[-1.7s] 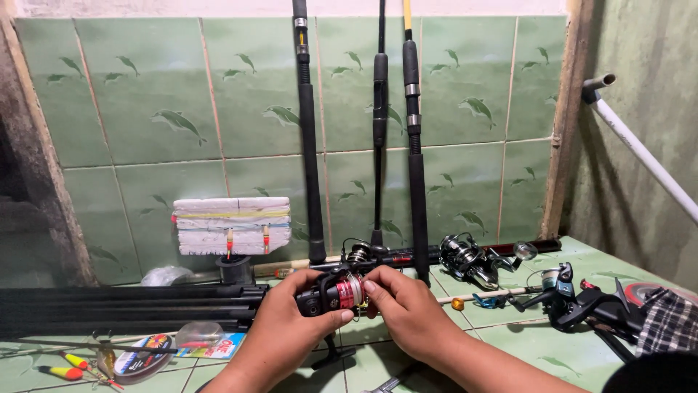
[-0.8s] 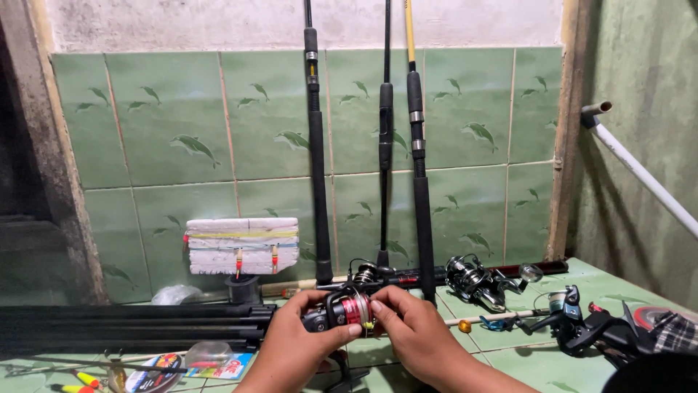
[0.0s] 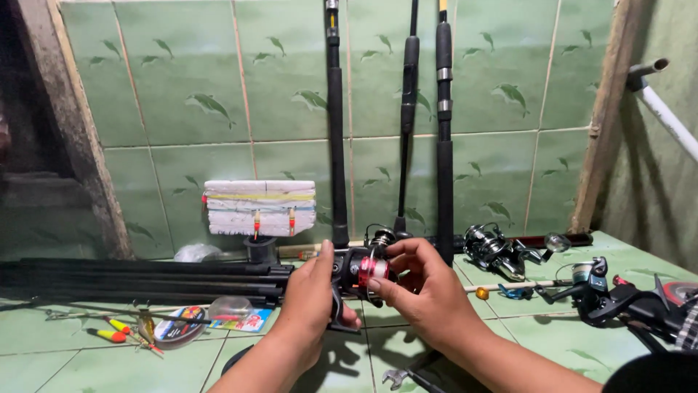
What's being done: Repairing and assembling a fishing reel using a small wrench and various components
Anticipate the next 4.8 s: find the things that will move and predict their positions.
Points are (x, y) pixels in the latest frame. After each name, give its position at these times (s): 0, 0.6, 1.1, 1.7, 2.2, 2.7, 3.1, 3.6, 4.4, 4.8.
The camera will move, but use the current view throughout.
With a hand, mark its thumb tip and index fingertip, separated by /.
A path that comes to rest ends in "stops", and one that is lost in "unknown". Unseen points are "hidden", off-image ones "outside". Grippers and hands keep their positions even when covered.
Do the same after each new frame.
red and black spinning reel: (358, 272) (356, 278) (357, 275) (358, 273) (357, 274) (351, 264) (366, 289) (355, 334) stops
black reel crank handle: (236, 359) (236, 359) (236, 359) (236, 359) (236, 359) (236, 359) (236, 359) (236, 368) (312, 320) (357, 258)
left hand: (323, 246)/(350, 268) (320, 249)/(345, 265) (324, 245)/(346, 259) (320, 243)/(344, 259) (322, 246)/(345, 261) (315, 243)/(339, 257) (330, 287)/(320, 308) (264, 360)/(257, 343) (358, 279)/(350, 296) (355, 270)/(364, 252)
right hand: (377, 288)/(387, 256) (376, 302)/(377, 270) (393, 269)/(382, 294) (403, 253)/(390, 317) (396, 261)/(391, 306) (382, 271)/(371, 284) (398, 266)/(386, 278) (383, 288)/(376, 296) (367, 298)/(346, 274) (390, 268)/(383, 253)

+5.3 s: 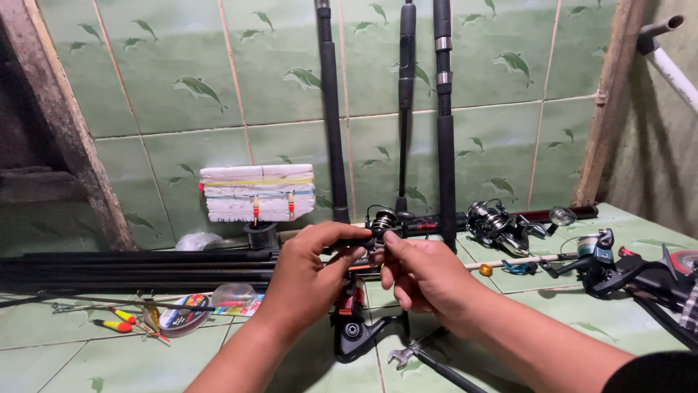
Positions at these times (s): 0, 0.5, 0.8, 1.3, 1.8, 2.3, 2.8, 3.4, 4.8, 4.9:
right hand: (392, 235)/(378, 264) (392, 236)/(383, 258) (382, 256)/(375, 231) (386, 235)/(377, 230) (377, 261)/(377, 239) (385, 239)/(382, 229) (395, 238)/(378, 238) (407, 221)/(386, 228) (373, 253)/(376, 226) (383, 238)/(373, 236)

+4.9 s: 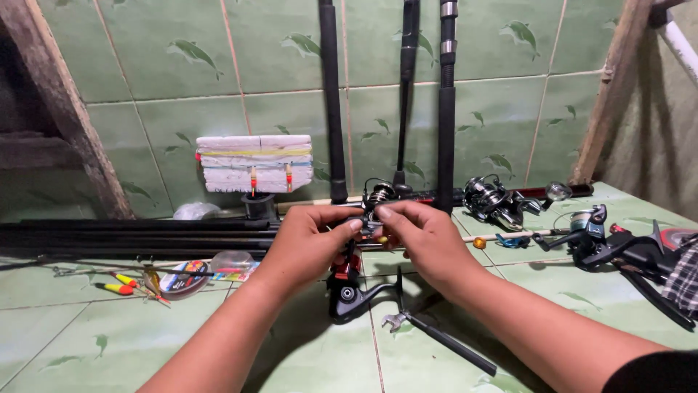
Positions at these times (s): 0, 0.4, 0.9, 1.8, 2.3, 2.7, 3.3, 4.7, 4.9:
right hand: (381, 212)/(371, 211) (385, 219)/(371, 215) (375, 228)/(378, 202) (383, 229)/(374, 217) (381, 230)/(380, 203) (385, 219)/(378, 208) (380, 231)/(382, 197) (396, 219)/(383, 216) (388, 230)/(389, 201)

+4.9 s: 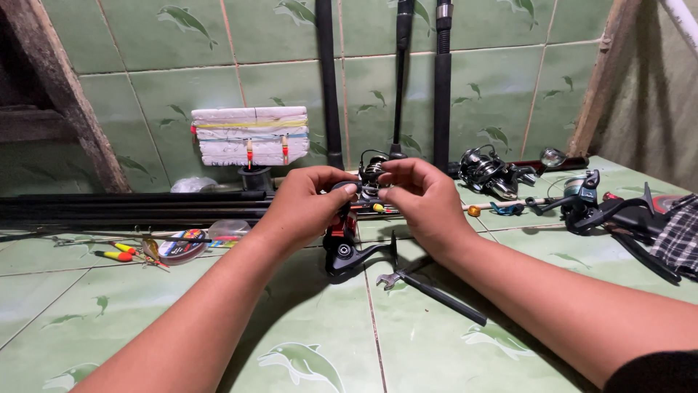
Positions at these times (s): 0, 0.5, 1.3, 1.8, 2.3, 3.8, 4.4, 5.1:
red and black spinning reel: (342, 243) (342, 243) (342, 243) (342, 243) (342, 243) (342, 243) (348, 220) (388, 164)
black reel crank handle: (348, 186) (349, 186) (349, 186) (350, 188) (348, 185) (338, 176) (309, 166) (347, 179)
left hand: (351, 191)/(356, 182) (352, 192)/(357, 181) (353, 193)/(358, 183) (354, 197)/(364, 183) (351, 195)/(363, 182) (341, 182)/(348, 170) (317, 170)/(319, 161) (348, 185)/(355, 168)
right hand: (380, 195)/(381, 166) (379, 187)/(372, 186) (376, 202)/(374, 178) (384, 206)/(373, 195) (383, 204)/(369, 188) (384, 207)/(386, 204) (355, 254)/(371, 247) (377, 197)/(385, 199)

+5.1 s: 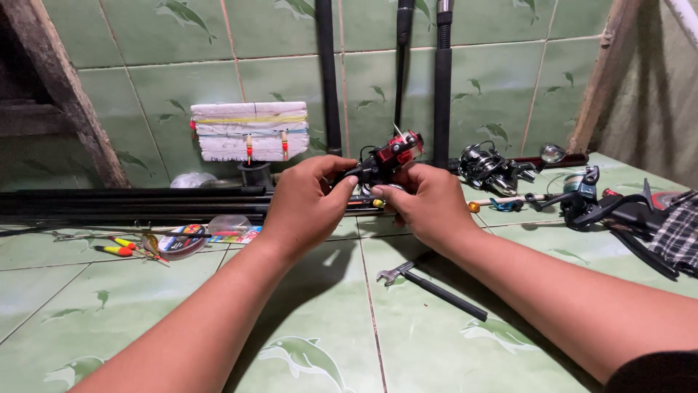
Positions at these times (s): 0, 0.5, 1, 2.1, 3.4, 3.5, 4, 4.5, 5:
red and black spinning reel: (389, 159) (388, 159) (381, 170) (383, 162) (370, 150) (371, 151) (371, 157) (361, 173) (375, 168)
black reel crank handle: (348, 175) (342, 177) (349, 216) (335, 172) (345, 169) (345, 168) (344, 170) (327, 186) (343, 178)
left hand: (349, 181)/(356, 164) (346, 179)/(356, 165) (360, 187)/(362, 183) (345, 179)/(351, 161) (352, 176)/(341, 162) (351, 178)/(340, 163) (352, 181)/(344, 166) (329, 190)/(341, 194) (344, 186)/(342, 186)
right hand: (377, 193)/(386, 195) (379, 195)/(390, 196) (394, 186)/(404, 183) (380, 181)/(380, 178) (403, 137)/(373, 184) (406, 135)/(369, 186) (418, 124)/(360, 190) (400, 156)/(380, 163) (410, 151)/(426, 178)

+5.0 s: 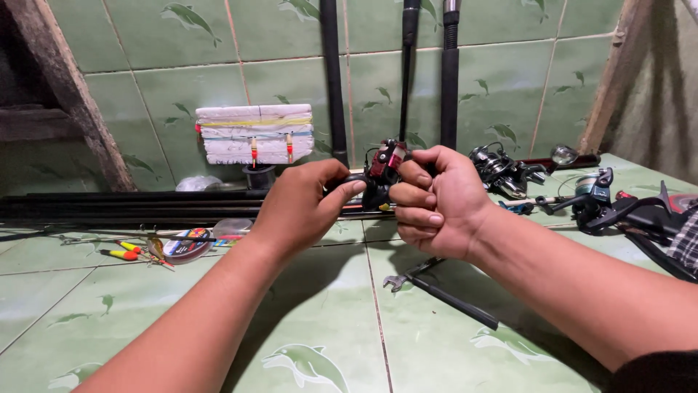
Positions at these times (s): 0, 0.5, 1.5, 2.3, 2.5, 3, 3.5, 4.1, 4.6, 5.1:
red and black spinning reel: (384, 170) (389, 164) (394, 155) (396, 144) (381, 149) (350, 162) (366, 160) (398, 148) (390, 145) (390, 147)
black reel crank handle: (351, 180) (357, 179) (360, 182) (357, 175) (345, 174) (314, 219) (333, 209) (362, 201) (367, 195) (367, 191)
left hand: (352, 188)/(350, 188) (361, 185)/(362, 194) (371, 182)/(369, 200) (374, 173)/(368, 171) (372, 151)/(353, 138) (327, 141)/(338, 139) (317, 125)/(363, 175) (359, 174)/(368, 210) (363, 169)/(375, 207) (362, 165)/(373, 200)
right hand: (418, 153)/(436, 181) (420, 152)/(436, 183) (420, 154)/(438, 189) (412, 152)/(433, 191) (402, 163)/(430, 196) (403, 160)/(425, 196) (406, 158)/(426, 191) (404, 170)/(434, 204) (398, 169)/(425, 209) (416, 147)/(420, 200)

